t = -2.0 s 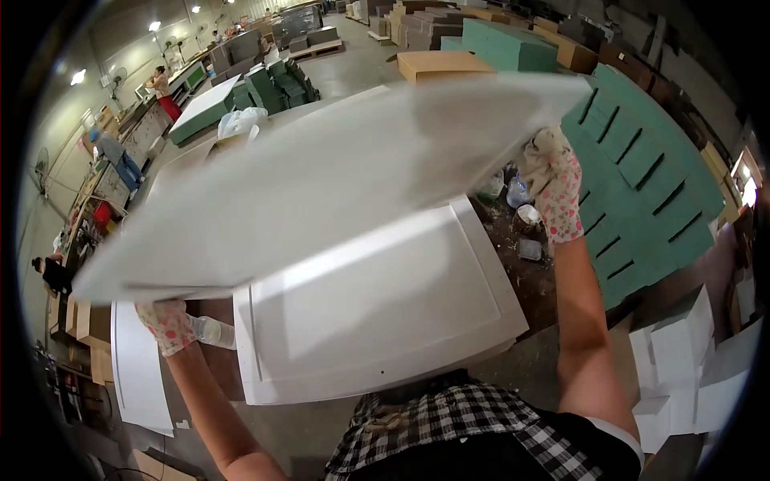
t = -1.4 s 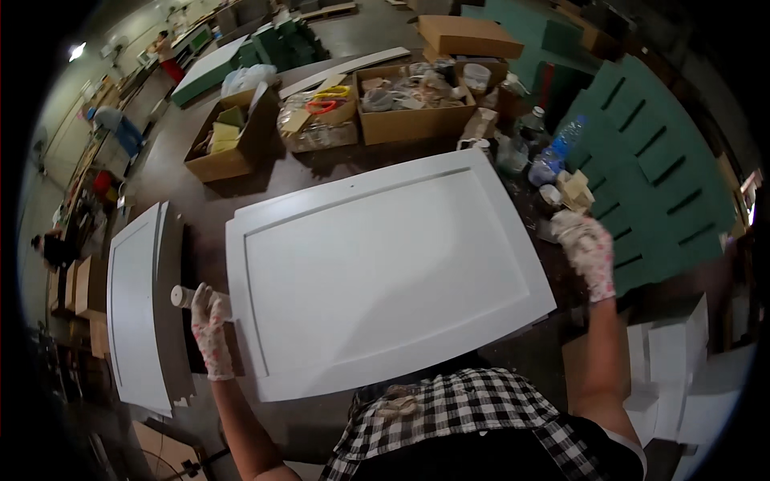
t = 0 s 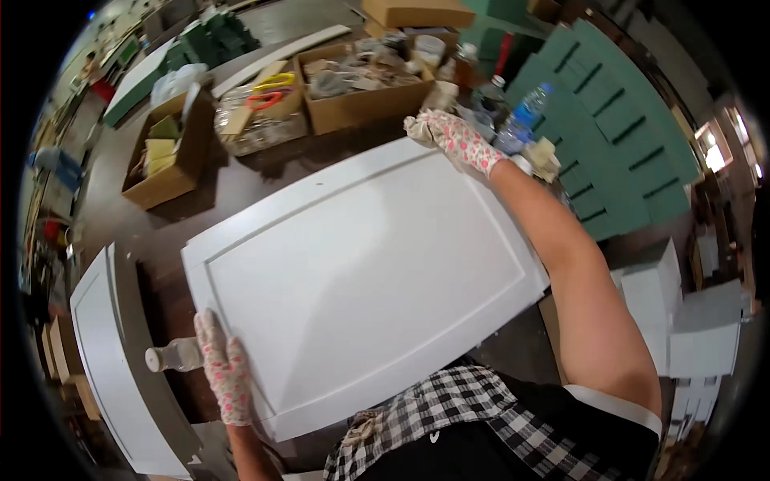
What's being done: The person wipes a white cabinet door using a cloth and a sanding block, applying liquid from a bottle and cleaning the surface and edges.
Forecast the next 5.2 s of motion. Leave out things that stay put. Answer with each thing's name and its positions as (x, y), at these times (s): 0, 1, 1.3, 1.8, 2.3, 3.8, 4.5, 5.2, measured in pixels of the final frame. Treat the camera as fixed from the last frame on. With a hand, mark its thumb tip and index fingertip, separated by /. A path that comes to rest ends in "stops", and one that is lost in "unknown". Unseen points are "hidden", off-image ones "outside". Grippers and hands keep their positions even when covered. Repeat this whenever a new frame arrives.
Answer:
beige cloth: (423, 127) (532, 268) (467, 307) (283, 410) (559, 258) (377, 227) (395, 223) (400, 230)
small metal scraper blade: hidden hidden hidden hidden hidden (539, 233) (540, 235) (473, 189)
left hand: (229, 346)/(207, 313) (210, 337)/(193, 309) (220, 330)/(207, 303) (238, 316)/(218, 288) (233, 321)/(218, 292) (357, 231)/(345, 209) (370, 217)/(357, 197) (375, 224)/(361, 206)
right hand: (419, 133)/(411, 129) (540, 286)/(533, 270) (476, 333)/(470, 316) (299, 437)/(278, 423) (569, 268)/(566, 254) (542, 237)/(541, 228) (545, 241)/(542, 233) (486, 190)/(481, 188)

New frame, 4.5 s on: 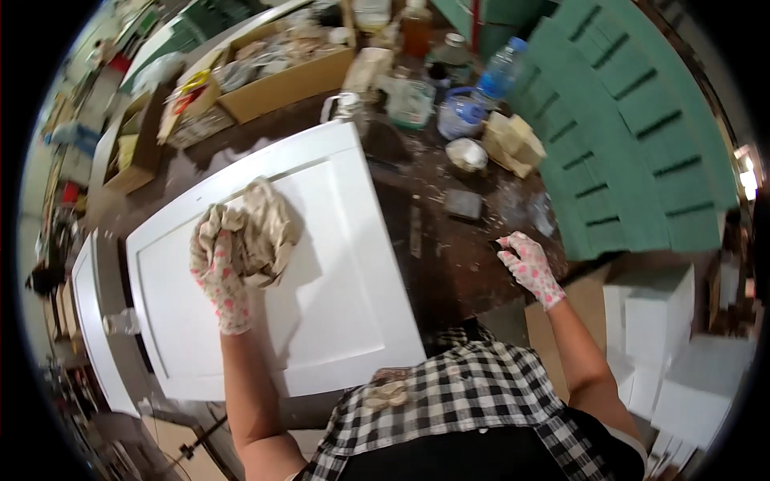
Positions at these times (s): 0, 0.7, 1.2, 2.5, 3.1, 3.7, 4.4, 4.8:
beige cloth: (255, 234) (260, 242) (258, 241) (262, 239) (262, 237) (261, 237) (265, 229) (265, 222)
small metal scraper blade: (496, 245) (344, 195) (338, 179) (336, 158) (342, 175) (335, 197) (375, 320) (385, 343)
left hand: (221, 232)/(212, 212) (231, 237)/(223, 217) (229, 235)/(222, 214) (232, 236)/(226, 215) (234, 234)/(226, 212) (232, 232)/(225, 212) (236, 224)/(230, 205) (236, 218)/(231, 200)
right hand: (501, 254)/(499, 242) (361, 196)/(356, 192) (359, 182)/(346, 178) (367, 151)/(342, 152) (360, 171)/(345, 167) (366, 195)/(340, 194) (406, 313)/(371, 316) (418, 333)/(386, 334)

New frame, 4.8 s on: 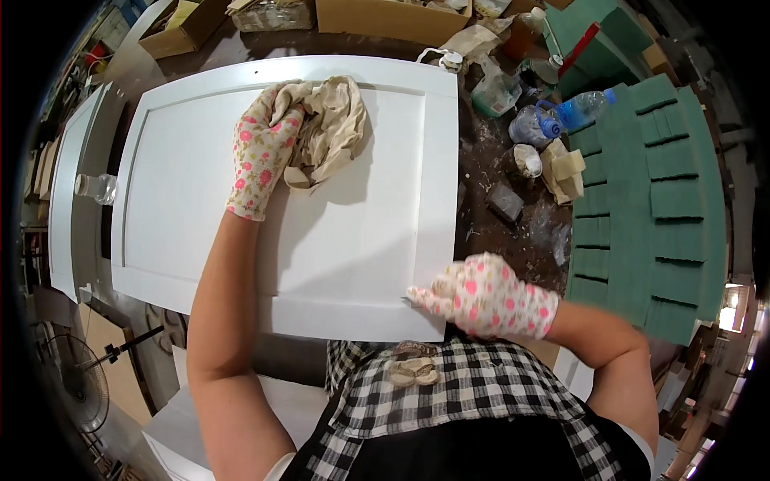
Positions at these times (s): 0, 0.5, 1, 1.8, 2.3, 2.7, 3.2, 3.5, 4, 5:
beige cloth: (322, 126) (317, 127) (319, 125) (319, 121) (320, 125) (319, 128) (319, 134) (318, 136) (322, 128) (213, 281)
small metal scraper blade: (408, 299) (411, 236) (405, 303) (414, 252) (405, 253) (406, 273) (412, 209) (410, 93) (420, 294) (386, 52)
left hand: (295, 107)/(295, 88) (292, 105)/(290, 88) (294, 105)/(291, 89) (296, 104)/(292, 87) (294, 106)/(293, 89) (293, 108)/(290, 88) (290, 115)/(291, 96) (292, 117)/(290, 96) (295, 110)/(298, 91) (262, 303)/(247, 279)
right hand: (446, 299)/(414, 289) (448, 250)/(421, 230) (441, 316)/(414, 296) (448, 280)/(415, 253) (434, 264)/(415, 251) (437, 286)/(413, 263) (431, 206)/(412, 205) (424, 98)/(422, 95) (432, 302)/(419, 292) (393, 59)/(394, 61)

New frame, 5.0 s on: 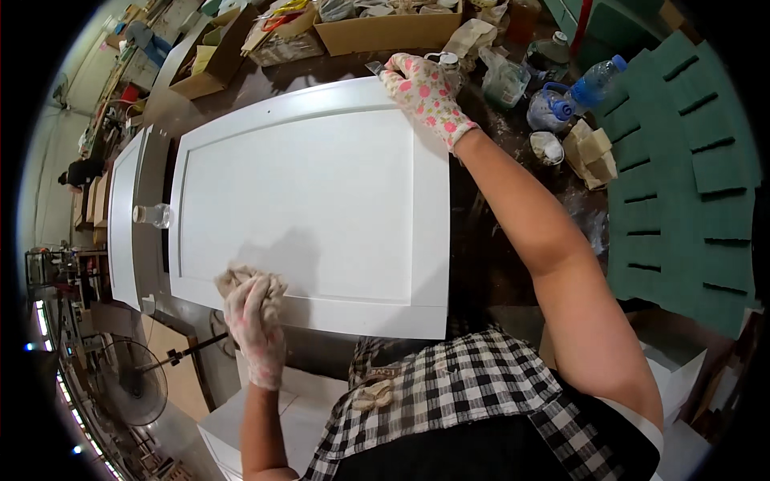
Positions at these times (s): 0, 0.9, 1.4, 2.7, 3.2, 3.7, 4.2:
beige cloth: (250, 286) (201, 273) (188, 297) (172, 256) (162, 253) (176, 254) (161, 221)
small metal scraper blade: (377, 69) (405, 62) (454, 58) (522, 228) (515, 216) hidden hidden
left hand: (293, 305)/(280, 284) (223, 295)/(214, 281) (190, 288)/(187, 278) (172, 232)/(173, 234) (166, 237)/(170, 229) (166, 231)/(168, 229) (154, 238)/(148, 214)
right hand: (383, 74)/(388, 75) (413, 68)/(414, 72) (452, 66)/(456, 70) (522, 232)/(523, 227) (513, 216)/(517, 220) (552, 184)/(555, 174) (180, 222)/(162, 195)

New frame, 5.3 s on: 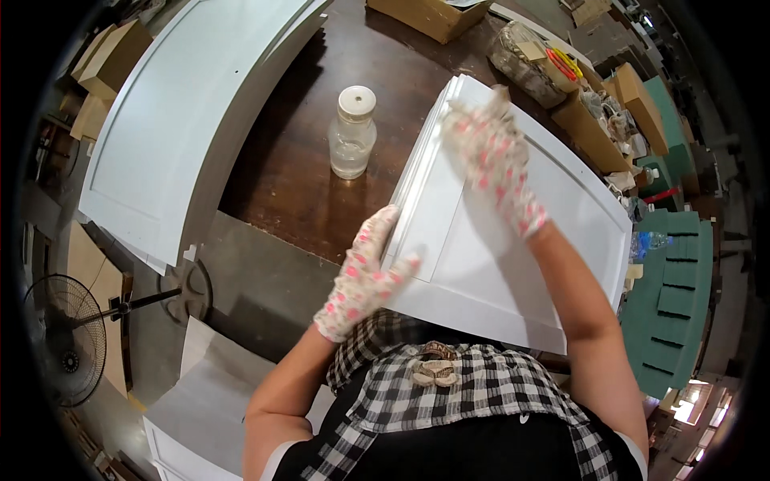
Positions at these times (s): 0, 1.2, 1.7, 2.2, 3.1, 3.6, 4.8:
beige cloth: (479, 126) (560, 175) (482, 182) (435, 70) (476, 95) (552, 159) (601, 303)
clear bottle with white cap: (353, 133) (377, 140) (414, 139) (371, 98) (382, 100) stops
left hand: (413, 258)/(392, 209) (377, 176)/(358, 125) (352, 143)/(416, 101) (385, 133)/(355, 88) (434, 222)/(432, 158) (425, 193)/(431, 139) (374, 158)/(385, 120)
right hand: (462, 153)/(449, 122) (556, 203)/(562, 168) (493, 171)/(479, 143) (429, 88)/(429, 49) (475, 105)/(476, 86) (536, 166)/(538, 165) (599, 313)/(601, 297)

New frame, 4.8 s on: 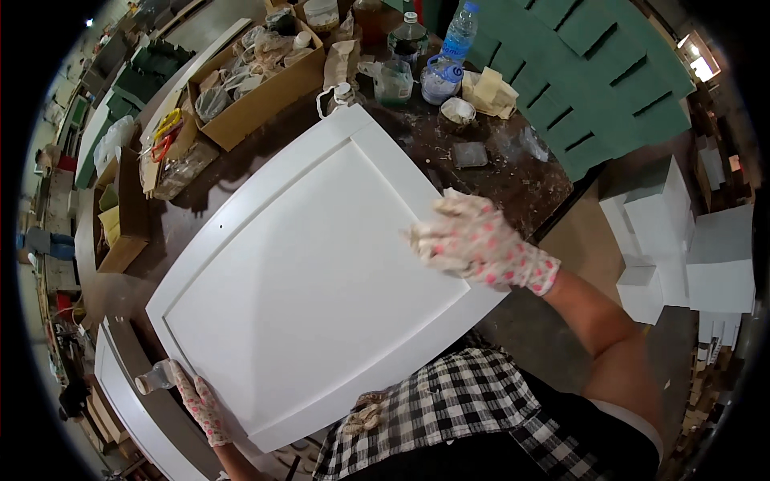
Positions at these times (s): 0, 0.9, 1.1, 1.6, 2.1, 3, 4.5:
white cabinet door: (315, 277) (315, 277) (315, 277) (315, 277) (315, 277) (315, 277) (321, 239)
beige cloth: (439, 238) (438, 255) (386, 180) (443, 259) (452, 272) (298, 378) hidden
left hand: (196, 380)/(175, 361) (249, 216)/(229, 191) (252, 209)/(235, 186) (248, 209)/(230, 189) (247, 207)/(230, 187) (189, 330)/(173, 311) (204, 352)/(189, 332)
right hand: (454, 247)/(428, 235) (432, 243)/(427, 233) (389, 185)/(380, 179) (439, 261)/(433, 257) (457, 299)/(443, 277) (290, 399)/(268, 391) (467, 115)/(455, 110)

